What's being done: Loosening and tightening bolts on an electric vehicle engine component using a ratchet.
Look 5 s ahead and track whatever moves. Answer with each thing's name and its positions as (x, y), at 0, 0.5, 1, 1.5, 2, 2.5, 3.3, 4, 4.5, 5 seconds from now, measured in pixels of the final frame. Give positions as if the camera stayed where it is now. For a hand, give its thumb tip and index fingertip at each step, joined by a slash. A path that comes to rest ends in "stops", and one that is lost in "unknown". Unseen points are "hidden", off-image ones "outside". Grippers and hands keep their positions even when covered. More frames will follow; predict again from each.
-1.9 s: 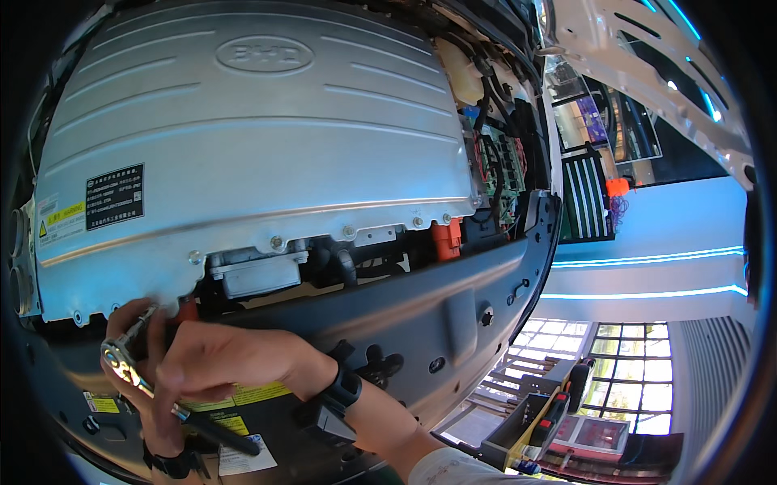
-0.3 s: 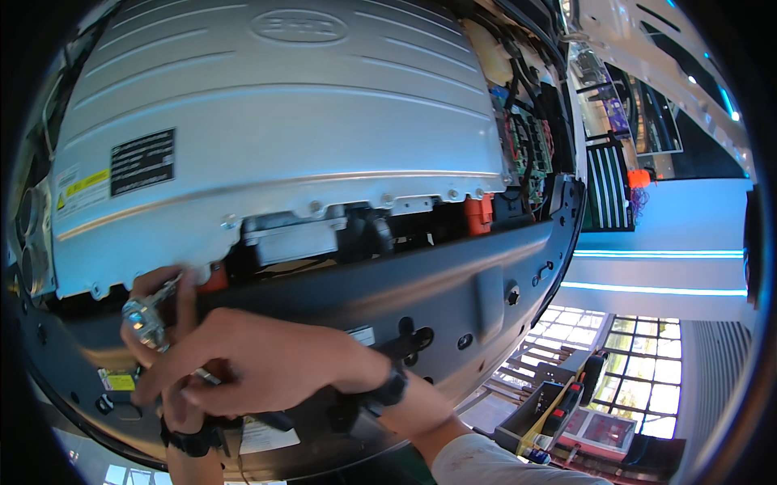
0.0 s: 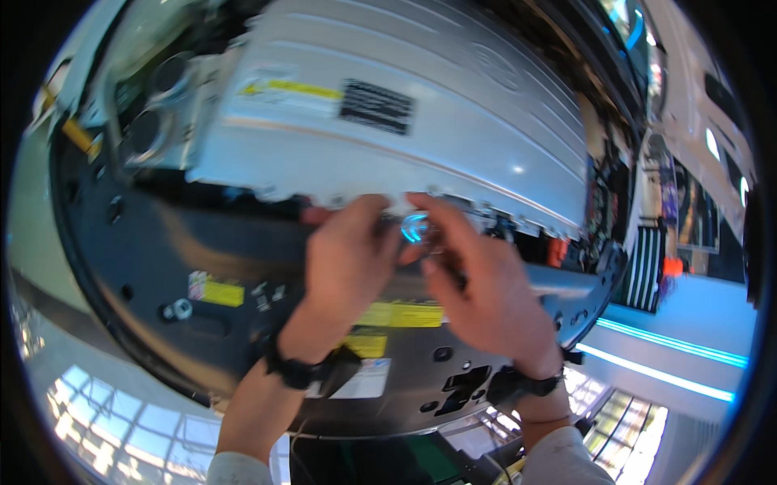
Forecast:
chrome ratchet wrench with socket extension and black grip: (419, 230) (423, 218) (442, 205) (452, 207) (434, 218) (455, 215) (477, 210) (465, 210) (467, 205) (466, 217)
left hand: (395, 226)/(384, 206) (311, 185)/(291, 148) (426, 249)/(411, 236) (470, 294)/(471, 281) (468, 282)/(466, 265) (465, 280)/(459, 268) (447, 277)/(440, 245) (459, 283)/(454, 262) (456, 274)/(451, 258) (462, 277)/(458, 268)
right hand: (433, 258)/(421, 192) (419, 230)/(409, 212) (446, 215)/(451, 223) (441, 215)/(440, 234) (444, 222)/(435, 235) (439, 236)/(420, 215) (497, 209)/(451, 195) (435, 220)/(464, 232) (443, 233)/(472, 204) (444, 217)/(457, 201)

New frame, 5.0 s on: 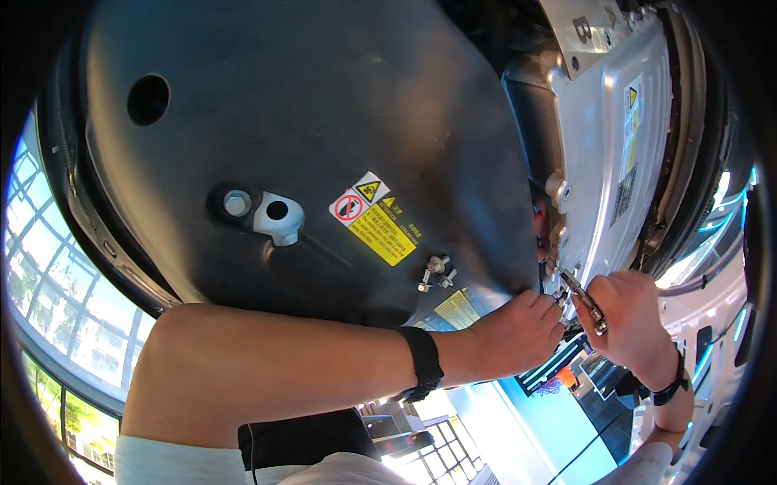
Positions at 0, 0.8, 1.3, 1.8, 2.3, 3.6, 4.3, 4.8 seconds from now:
left hand: (538, 331)/(540, 323) (537, 336)/(538, 329) (538, 335)/(539, 328) (572, 297)/(583, 275) (565, 286)/(566, 276) (568, 315)/(582, 291) (568, 287)/(568, 297) (583, 268)/(586, 307)
right hand: (579, 298)/(598, 302) (573, 309)/(589, 308) (590, 294)/(604, 294) (582, 302)/(596, 291) (611, 317)/(606, 295) (613, 308)/(614, 290) (578, 330)/(593, 310) (583, 332)/(592, 316)

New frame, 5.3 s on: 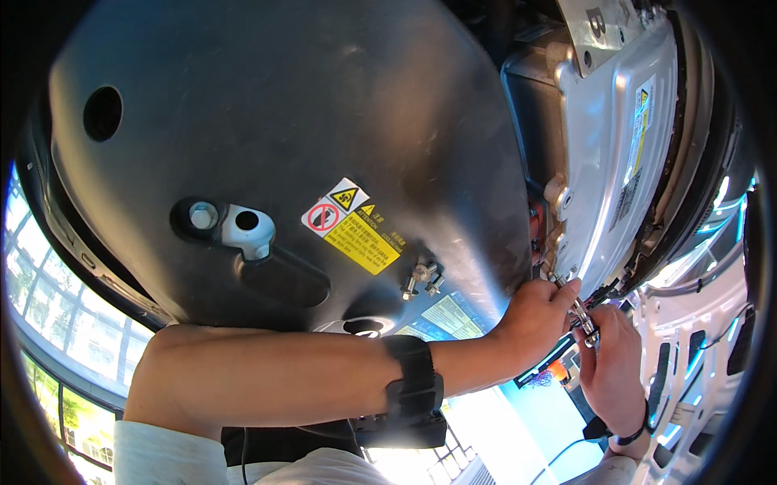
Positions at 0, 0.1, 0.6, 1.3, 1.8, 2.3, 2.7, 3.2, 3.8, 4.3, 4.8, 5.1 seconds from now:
chrome ratchet wrench with socket extension and black grip: (588, 330) (592, 332) (598, 325) (605, 323) (605, 330) (600, 327) (604, 321) (604, 322) (596, 319) (601, 326) (605, 324) (601, 330)
left hand: (582, 278)/(573, 320) (587, 282)/(576, 323) (587, 279)/(577, 321) (588, 284)/(575, 320) (588, 290)/(577, 321) (581, 291)/(575, 318) (580, 293)/(573, 315) (576, 295)/(569, 314) stops
right hand: (586, 342)/(592, 325) (600, 328)/(604, 317) (599, 327)/(602, 314) (598, 312)/(598, 305) (600, 316)/(600, 313) (588, 322)/(592, 317) (580, 331)/(585, 329) (580, 332)/(586, 327) (583, 332)/(586, 332) (587, 323)/(585, 323) (583, 350)/(582, 312) (602, 343)/(598, 313)

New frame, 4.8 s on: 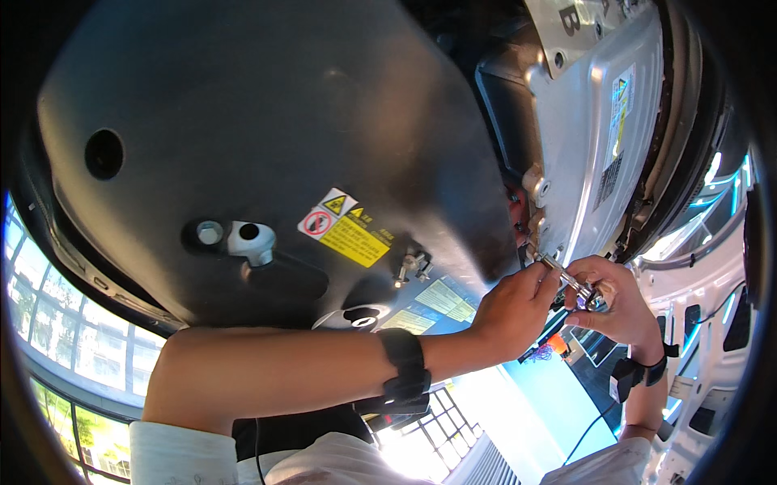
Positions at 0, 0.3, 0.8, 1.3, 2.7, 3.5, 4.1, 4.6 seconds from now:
chrome ratchet wrench with socket extension and black grip: (589, 296) (585, 301) (590, 301) (588, 299) (586, 301) (579, 309) (583, 306) (582, 302)
right hand: (568, 322)/(565, 285) (587, 313)/(581, 284) (595, 309)/(582, 279) (597, 305)/(586, 272) (563, 301)/(560, 305) (586, 316)/(551, 298) (598, 282)/(562, 313) (569, 281)/(565, 311)

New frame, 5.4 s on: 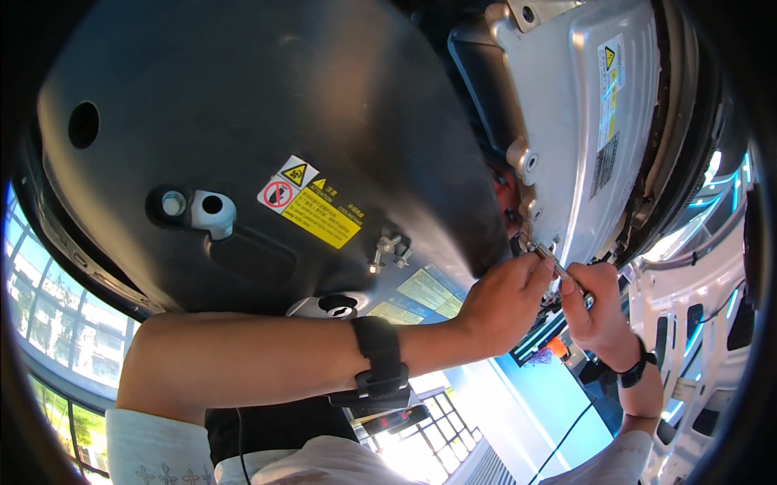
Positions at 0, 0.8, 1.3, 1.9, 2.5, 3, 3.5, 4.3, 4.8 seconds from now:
left hand: (546, 263)/(544, 278) (547, 263)/(545, 281) (549, 260)/(543, 282) (537, 295)/(544, 268) (540, 286)/(540, 282) (541, 276)/(538, 279) (541, 279)/(539, 270) (520, 243)/(540, 246) (509, 241)/(535, 239)
right hand: (566, 276)/(567, 295) (584, 317)/(567, 290) (575, 310)/(576, 293) (572, 288)/(576, 310) (562, 292)/(559, 309) (565, 276)/(575, 275) (549, 290)/(551, 295) (573, 283)/(590, 276) (575, 273)/(583, 279)

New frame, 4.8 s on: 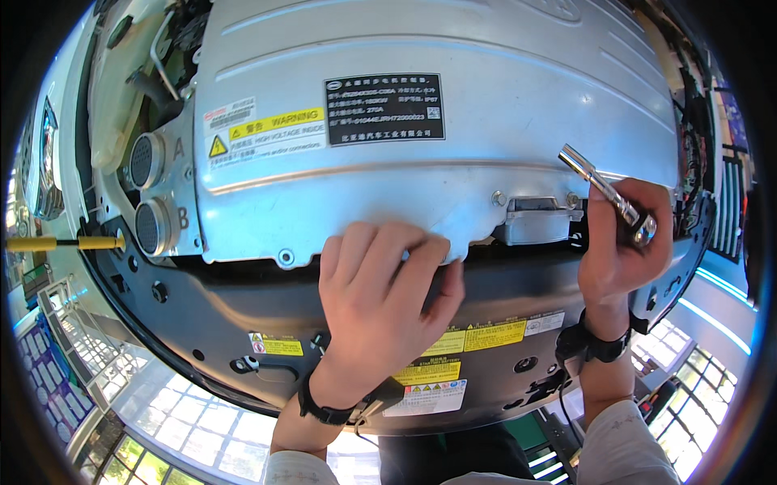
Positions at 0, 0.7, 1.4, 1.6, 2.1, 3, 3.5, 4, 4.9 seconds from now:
chrome ratchet wrench with socket extension and black grip: (634, 223) (611, 234) (637, 273) (609, 284) (615, 308) (598, 299) (484, 390) (447, 370) (407, 327)
small silver hex bolt: hidden (398, 285) (413, 357) (399, 359) (395, 319) (431, 252) (426, 258) (427, 258) hidden
left hand: (444, 256)/(441, 243) (432, 283)/(391, 267) (420, 361)/(386, 352) (402, 377)/(379, 344) (416, 346)/(377, 302) (425, 261)/(426, 242) (430, 281)/(417, 246) (429, 270)/(426, 248) (435, 265)/(423, 242)
right hand: (601, 187)/(616, 184) (573, 214)/(591, 202) (610, 325)/(619, 189) (605, 339)/(598, 206) (625, 307)/(637, 292) (579, 343)/(600, 278) (488, 406)/(465, 386) (448, 392)/(431, 337) (446, 381)/(424, 272)

